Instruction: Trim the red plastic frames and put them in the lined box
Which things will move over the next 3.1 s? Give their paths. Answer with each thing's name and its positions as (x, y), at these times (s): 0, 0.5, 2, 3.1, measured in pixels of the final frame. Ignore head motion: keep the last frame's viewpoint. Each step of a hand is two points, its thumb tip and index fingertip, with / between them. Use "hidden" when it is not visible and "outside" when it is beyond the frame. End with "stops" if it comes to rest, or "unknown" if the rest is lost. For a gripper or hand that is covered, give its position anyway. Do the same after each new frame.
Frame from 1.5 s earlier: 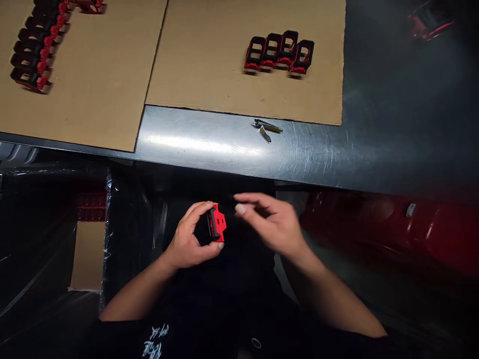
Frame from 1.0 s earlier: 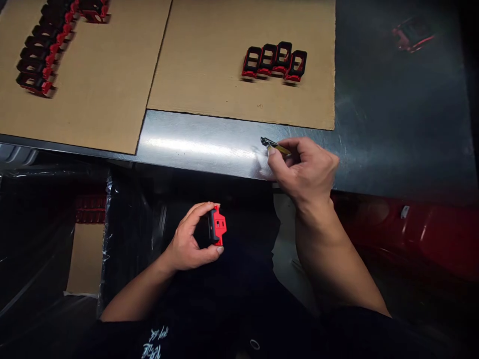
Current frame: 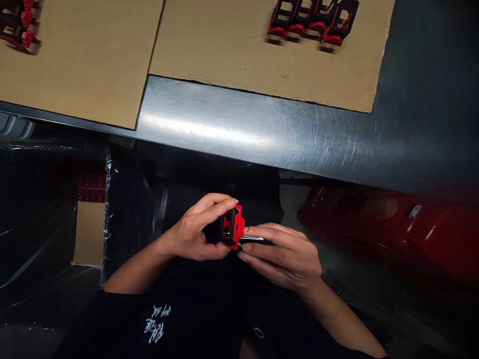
small yellow-handled cutters: (253, 240) (252, 242) (288, 121) (288, 121)
red and black plastic frame: (234, 227) (233, 228) (216, 218) (217, 213)
left hand: (230, 247)/(239, 200) (231, 256)/(240, 201) (225, 239)/(206, 206) (225, 236)/(210, 191)
right hand: (241, 251)/(243, 251) (243, 250)/(242, 250) (246, 200)/(244, 194) (223, 226)/(223, 217)

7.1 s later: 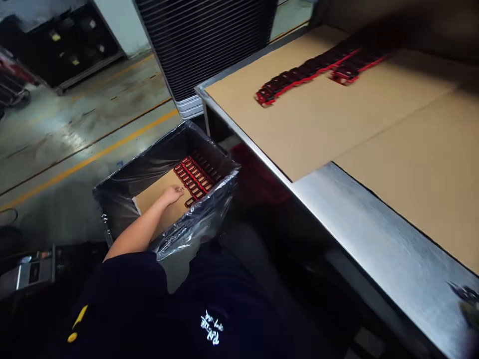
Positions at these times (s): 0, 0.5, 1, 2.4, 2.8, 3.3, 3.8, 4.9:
red and black plastic frame: hidden (313, 264) (291, 266) (336, 327) (331, 313) (334, 319) (335, 313) (323, 315)
red and black plastic frame: hidden (304, 271) (276, 260) (306, 303) (298, 291) (298, 295) (300, 289) (310, 302)
left hand: (189, 187)/(186, 184) (332, 304)/(326, 264) (285, 265)/(301, 270) (331, 335)/(327, 314) (320, 322)/(328, 300) (306, 313)/(334, 307) (312, 314)/(336, 283) (315, 331)/(359, 300)

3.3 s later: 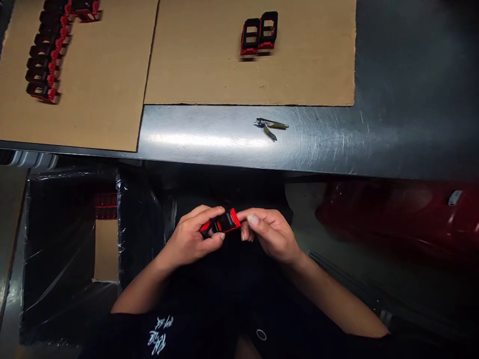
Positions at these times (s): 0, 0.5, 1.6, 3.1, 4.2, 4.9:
red and black plastic frame: (228, 220) (224, 217) (220, 227) (226, 228) (219, 218) (215, 218)
left hand: (221, 232)/(226, 211) (219, 231)/(215, 196) (228, 240)/(217, 200) (237, 248)/(209, 216) (218, 239)/(220, 203) (224, 245)/(209, 197)
right hand: (246, 215)/(232, 224) (228, 237)/(227, 237) (231, 229)/(221, 234) (231, 227)/(219, 219) (225, 228)/(217, 228) (268, 134)/(275, 125)

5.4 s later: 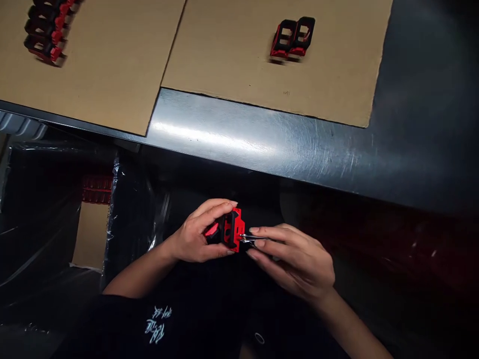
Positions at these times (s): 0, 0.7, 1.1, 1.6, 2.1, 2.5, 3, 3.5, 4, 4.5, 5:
small yellow-handled cutters: (253, 240) (236, 237) (234, 234) (257, 246) (254, 247) (250, 246) (247, 242) (242, 241) (288, 159) (280, 127) (280, 127)
red and black plastic frame: (235, 229) (216, 221) (213, 218) (238, 235) (236, 232) (234, 230) (231, 229) (228, 229) (213, 222) (215, 227) (226, 235)
red and black plastic frame: (213, 231) hidden hidden (214, 235) (213, 232) (212, 230) (208, 230) (209, 228) (198, 228) (201, 234) (210, 241)
left hand: (234, 256)/(233, 204) (204, 241)/(223, 202) (202, 237)/(223, 202) (238, 261)/(238, 208) (236, 260)/(235, 206) (235, 256)/(233, 204) (232, 253)/(232, 204) (232, 250)/(231, 205) (227, 248)/(206, 207) (229, 246)/(206, 216) (229, 239)/(226, 229)
right hand: (255, 247)/(256, 246) (232, 239)/(238, 242) (233, 237)/(233, 231) (252, 255)/(256, 259) (246, 255)/(248, 258) (244, 253)/(245, 255) (240, 251)/(240, 247) (240, 247)/(237, 246) (280, 167)/(288, 166) (269, 174)/(273, 165) (229, 228)/(218, 232)

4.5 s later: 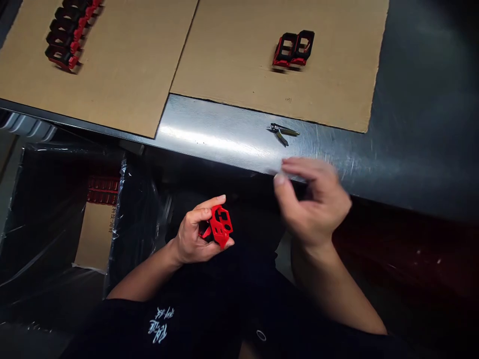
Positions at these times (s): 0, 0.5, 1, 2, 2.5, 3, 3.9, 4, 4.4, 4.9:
red and black plastic frame: (221, 225) (231, 234) (234, 237) (232, 241) (233, 241) (234, 241) (232, 242) (232, 243) (232, 242) (222, 229)
red and black plastic frame: (207, 232) (216, 240) hidden hidden hidden hidden hidden hidden hidden (207, 232)
left hand: (234, 246)/(213, 214) (233, 238)/(232, 227) (234, 241)/(236, 230) (233, 246)/(235, 232) (234, 247)/(236, 233) (234, 249)/(236, 233) (231, 249)/(234, 234) (231, 251)/(234, 234) (232, 251)/(234, 232) (232, 254)/(218, 213)
right hand: (273, 176)/(277, 166) (233, 228)/(223, 231) (236, 232)/(232, 244) (239, 238)/(233, 249) (239, 237)/(236, 251) (241, 238)/(238, 252) (239, 239)/(236, 253) (241, 240)/(235, 254) (241, 239)/(234, 251) (236, 230)/(225, 219)

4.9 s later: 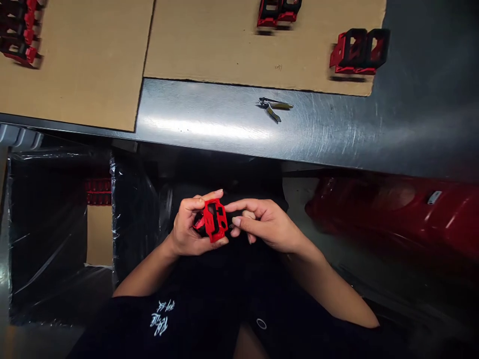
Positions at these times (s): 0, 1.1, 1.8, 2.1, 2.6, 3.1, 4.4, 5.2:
red and black plastic frame: (216, 220) (218, 213) (221, 208) (210, 214) (173, 212) hidden hidden hidden
red and black plastic frame: (200, 224) (204, 216) (192, 212) (183, 214) (155, 221) hidden (210, 201) (220, 210)
left hand: (229, 244)/(209, 204) (228, 240)/(209, 190) (207, 220)/(206, 202) (201, 222)/(199, 212) (160, 225)/(174, 203) unknown
right hand: (231, 219)/(220, 208) (226, 228)/(223, 220) (226, 217)/(226, 200) (212, 217)/(206, 198) (198, 226)/(193, 188) (207, 208)/(208, 196) (203, 217)/(210, 217) (210, 228)/(216, 226)

